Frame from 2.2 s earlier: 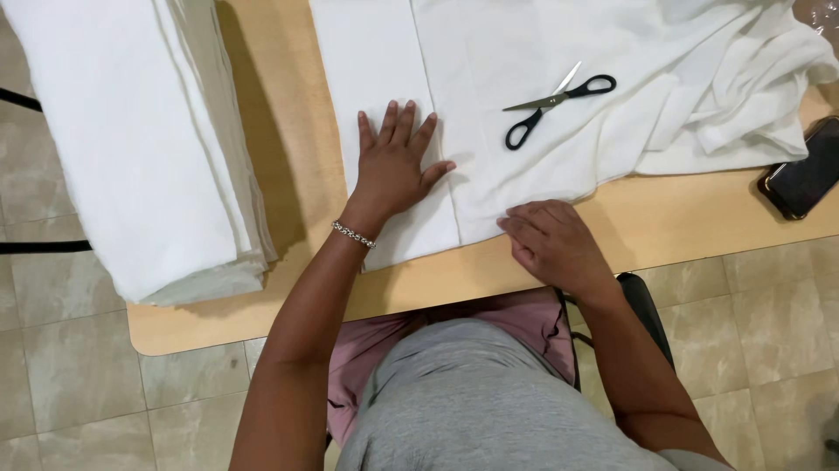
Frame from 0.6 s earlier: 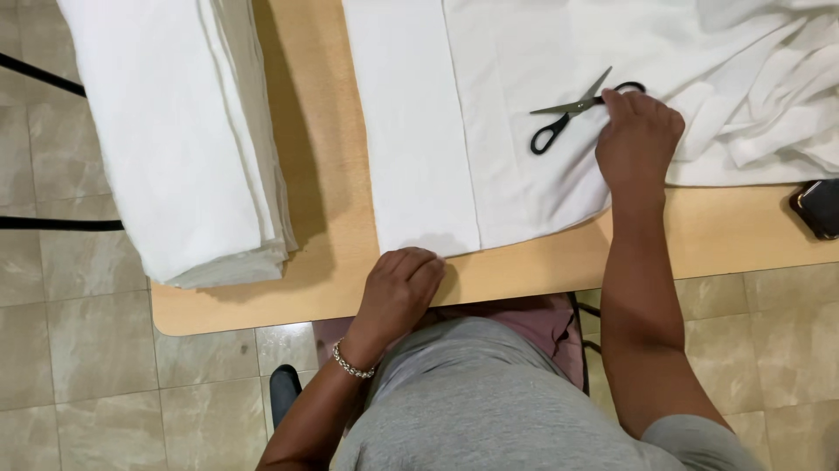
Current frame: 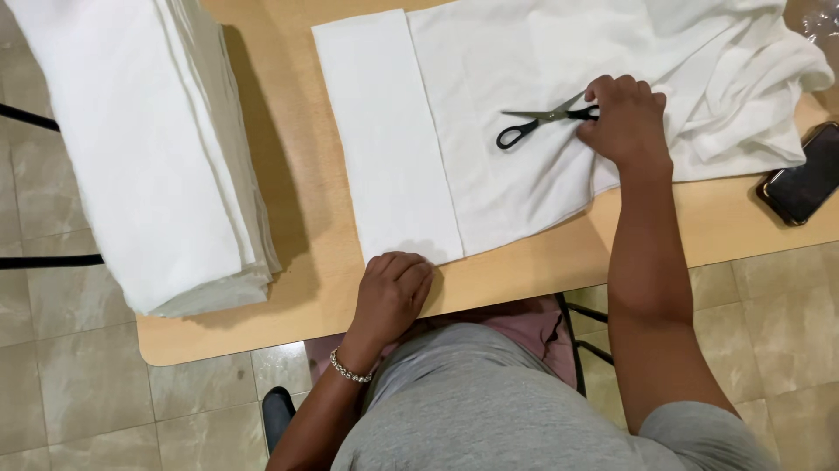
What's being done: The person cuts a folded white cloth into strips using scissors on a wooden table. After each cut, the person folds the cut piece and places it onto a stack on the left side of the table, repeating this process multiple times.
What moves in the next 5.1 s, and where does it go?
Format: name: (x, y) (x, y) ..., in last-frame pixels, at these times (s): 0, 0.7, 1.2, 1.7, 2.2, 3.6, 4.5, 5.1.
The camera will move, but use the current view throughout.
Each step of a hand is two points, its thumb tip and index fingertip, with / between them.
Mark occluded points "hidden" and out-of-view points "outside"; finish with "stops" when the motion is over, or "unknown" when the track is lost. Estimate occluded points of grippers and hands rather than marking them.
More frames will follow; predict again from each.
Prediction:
black-handled scissors: (556, 115) (462, 217) (429, 242) (443, 265) (510, 300) (477, 284) (474, 269) (471, 258)
left hand: (430, 273)/(431, 268) (425, 250)/(440, 229) (434, 230)/(446, 235) (427, 226)/(447, 253) (452, 255)/(451, 247) (459, 249)/(458, 249) stops
right hand: (591, 125)/(594, 103) (474, 225)/(487, 206) (449, 268)/(456, 250) (450, 320)/(450, 272) (507, 323)/(501, 334) (466, 304)/(473, 322) (461, 284)/(472, 314) (457, 271)/(468, 305)

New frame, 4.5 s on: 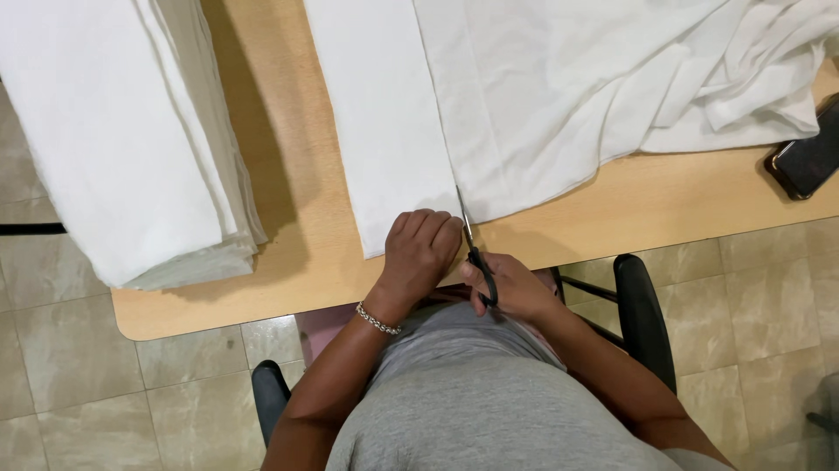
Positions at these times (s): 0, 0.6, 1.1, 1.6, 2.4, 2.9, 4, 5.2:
black-handled scissors: (472, 246) (469, 234) (467, 226) (466, 217) (462, 198) (462, 191) (467, 187) (458, 188)
left hand: (457, 226)/(455, 224) (458, 229)/(455, 225) (459, 233)/(456, 223) (456, 232)/(454, 221) (455, 230)/(450, 225) (453, 231)/(452, 227) (493, 277)/(469, 216) (493, 298)/(473, 224)
right hand: (458, 261)/(468, 291) (453, 247)/(463, 282) (453, 240)/(470, 276) (451, 229)/(467, 265) (450, 204)/(463, 241) (448, 197)/(462, 230) (454, 194)/(464, 229) (435, 198)/(454, 228)

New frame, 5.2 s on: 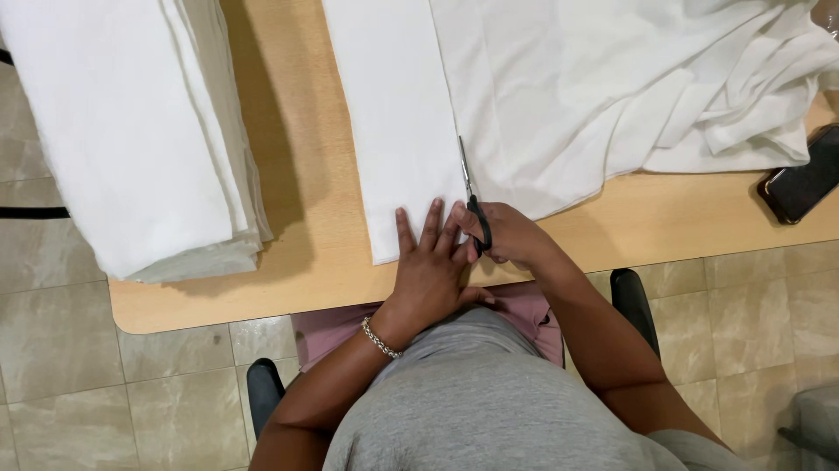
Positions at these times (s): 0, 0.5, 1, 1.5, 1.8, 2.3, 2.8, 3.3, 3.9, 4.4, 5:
black-handled scissors: (469, 192) (468, 189) (469, 177) (467, 168) (467, 168) (467, 158) (465, 145) (465, 136) (461, 125) stops
left hand: (497, 303)/(480, 229) (494, 305)/(479, 232) (494, 306)/(480, 233) (494, 307)/(484, 232) (494, 307)/(485, 232) (493, 306)/(489, 229) (492, 305)/(489, 229) (493, 304)/(488, 233) (488, 292)/(483, 235) (494, 263)/(489, 193) (493, 266)/(491, 196)
right hand: (447, 201)/(462, 232) (448, 199)/(463, 230) (453, 185)/(464, 220) (453, 175)/(462, 210) (450, 174)/(462, 209) (451, 163)/(463, 200) (450, 149)/(462, 187) (449, 139)/(463, 179) (445, 128)/(459, 169) (448, 122)/(461, 164) (432, 127)/(453, 166)

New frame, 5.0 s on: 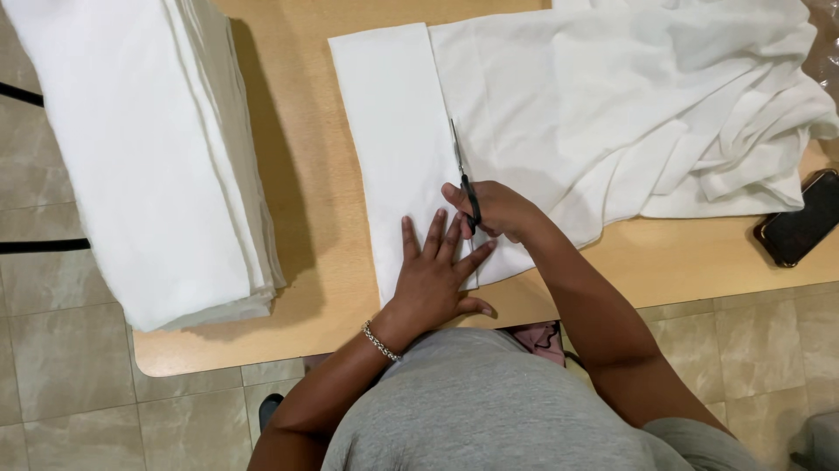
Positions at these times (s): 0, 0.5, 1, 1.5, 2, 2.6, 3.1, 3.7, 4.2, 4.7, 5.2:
black-handled scissors: (463, 174) (461, 174) (463, 168) (461, 161) (458, 151) (456, 134) (455, 126) (451, 116) (449, 105) (447, 95) (444, 81)
right hand: (438, 182)/(458, 214) (434, 191)/(462, 218) (442, 180)/(465, 210) (440, 169)/(461, 200) (438, 158)/(458, 190) (437, 138)/(454, 176) (439, 130)/(454, 168) (432, 117)/(452, 157) (431, 110)/(451, 149) (427, 99)/(449, 138) (425, 82)/(447, 124)

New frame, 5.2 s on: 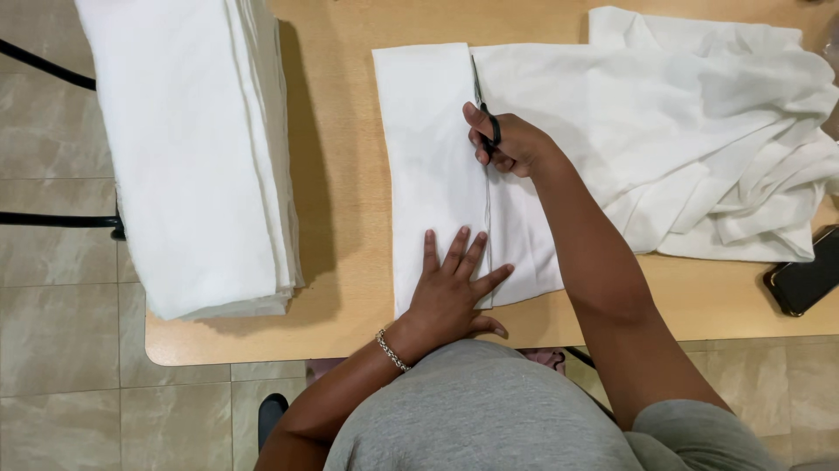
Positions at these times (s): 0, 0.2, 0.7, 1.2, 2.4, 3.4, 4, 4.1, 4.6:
black-handled scissors: (481, 102) (481, 103) (480, 93) (479, 84) (527, 66) (619, 135) stops
white cloth template strip: (437, 177) (437, 176) (437, 176) (436, 174) (437, 175) (424, 186) (378, 180) (349, 175) (194, 147)
white cut cloth strip: hidden hidden hidden hidden hidden (422, 189) (378, 183) (349, 177) (191, 149)
left hand: (507, 332)/(511, 267) (508, 333)/(511, 267) (507, 333)/(511, 267) (506, 333)/(512, 267) (504, 333)/(511, 264) (414, 286)/(368, 259) (359, 327)/(343, 323) (323, 334)/(310, 323) (177, 275)/(159, 259)
right hand: (464, 101)/(478, 143) (461, 102)/(478, 141) (459, 92)/(477, 132) (456, 82)/(475, 121) (487, 119)/(511, 100) (436, 83)/(445, 31) (368, 38)/(380, 31) outside outside

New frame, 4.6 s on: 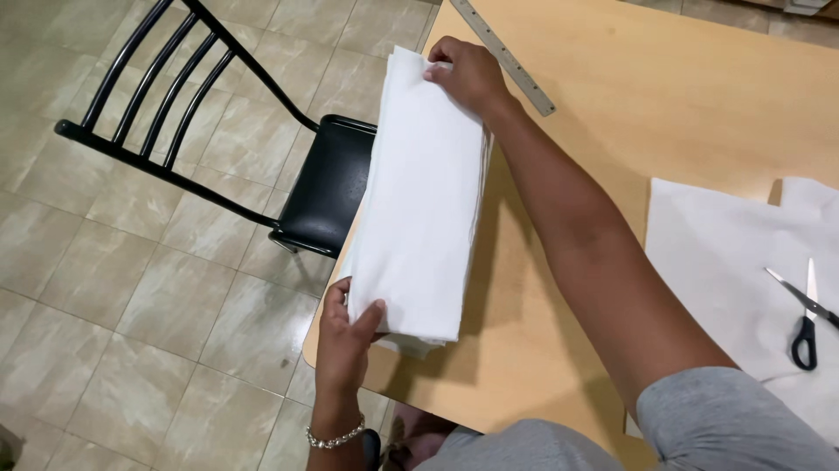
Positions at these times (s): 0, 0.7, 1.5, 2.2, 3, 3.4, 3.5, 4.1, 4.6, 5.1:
white cloth template strip: (422, 203) (444, 237) (805, 347) (588, 297) (578, 289) (580, 288) (580, 288) (569, 284) (597, 295) (577, 285)
large rumpled white cloth: (754, 307) (754, 307) (754, 307) (754, 307) (754, 307) (754, 307) (754, 307) (754, 307) (754, 307) (716, 298)
left hand: (379, 299)/(361, 279) (411, 310)/(302, 280) (721, 425)/(707, 414) (564, 368)/(560, 357) (550, 377)/(553, 364) (547, 384)/(519, 378) (548, 384)/(518, 378) (537, 397)/(538, 388) (568, 382)/(554, 363) (625, 300)/(611, 257)
right hand: (428, 68)/(432, 59) (466, 203)/(448, 215) (838, 182)/(834, 172) (590, 182)/(587, 178) (586, 169)/(580, 166) (580, 166)/(578, 165) (576, 166)/(574, 166) (566, 166)/(567, 166) (642, 207)/(661, 186) (661, 415)/(655, 407)

